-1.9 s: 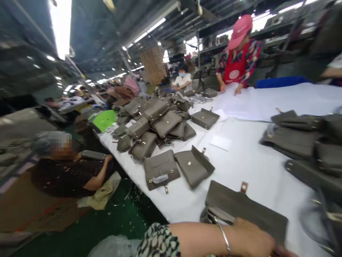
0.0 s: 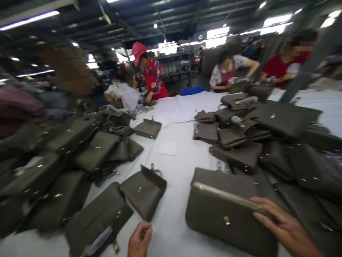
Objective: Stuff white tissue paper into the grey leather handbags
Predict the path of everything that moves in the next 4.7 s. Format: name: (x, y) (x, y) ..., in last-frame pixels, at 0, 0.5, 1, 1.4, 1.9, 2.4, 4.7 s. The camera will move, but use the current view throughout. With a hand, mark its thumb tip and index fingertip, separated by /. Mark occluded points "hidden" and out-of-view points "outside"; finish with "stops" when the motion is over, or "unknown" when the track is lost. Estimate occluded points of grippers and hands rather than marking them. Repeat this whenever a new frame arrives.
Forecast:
grey leather handbag: (144, 191) (144, 189) (144, 199) (153, 220) (176, 219) (193, 209) (182, 227)
left hand: (152, 229)/(150, 233) (146, 197)/(151, 190) (152, 198)/(153, 200) (159, 221)/(158, 221) (170, 220)/(169, 222) (175, 184)/(172, 173) (159, 219)/(156, 224)

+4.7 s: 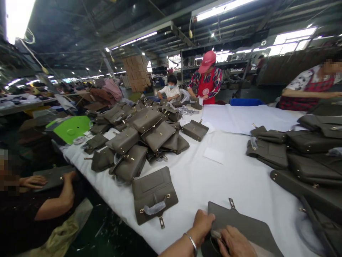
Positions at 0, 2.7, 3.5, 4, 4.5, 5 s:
grey leather handbag: (238, 236) hidden (252, 238) (255, 244) (243, 240) (248, 241)
folded white tissue paper: (214, 155) (211, 150) (243, 211) (251, 248) (247, 245) (277, 232)

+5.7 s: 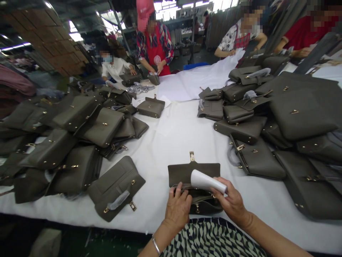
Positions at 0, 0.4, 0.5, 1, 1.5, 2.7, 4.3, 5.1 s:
grey leather handbag: (194, 188) (195, 194) (195, 195) (196, 196) (199, 199) (194, 189) (196, 198) (195, 188)
folded white tissue paper: (207, 183) (198, 198) (199, 199) (194, 204) (191, 204) (188, 200) (191, 203) hidden
left hand: (186, 206)/(190, 201) (187, 213)/(193, 199) (187, 216)/(193, 201) (186, 218)/(187, 214) (186, 218)/(187, 211) (179, 212)/(183, 201) (183, 205)/(186, 198) (209, 195)/(213, 194)
right hand: (214, 190)/(214, 181) (212, 205)/(201, 201) (215, 206)/(202, 204) (208, 206)/(199, 205) (198, 208)/(189, 195) (189, 193)/(185, 192) (201, 192)/(195, 192) (225, 195)/(220, 196)

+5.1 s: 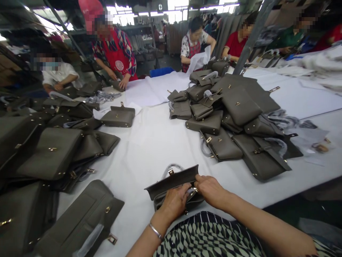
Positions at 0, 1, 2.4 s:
grey leather handbag: (175, 191) (175, 195) (179, 199)
left hand: (188, 194)/(192, 191) (188, 200)/(195, 199) (191, 200)/(194, 196)
right hand: (202, 189)/(199, 191) (204, 192)/(204, 195) (204, 196)/(203, 197)

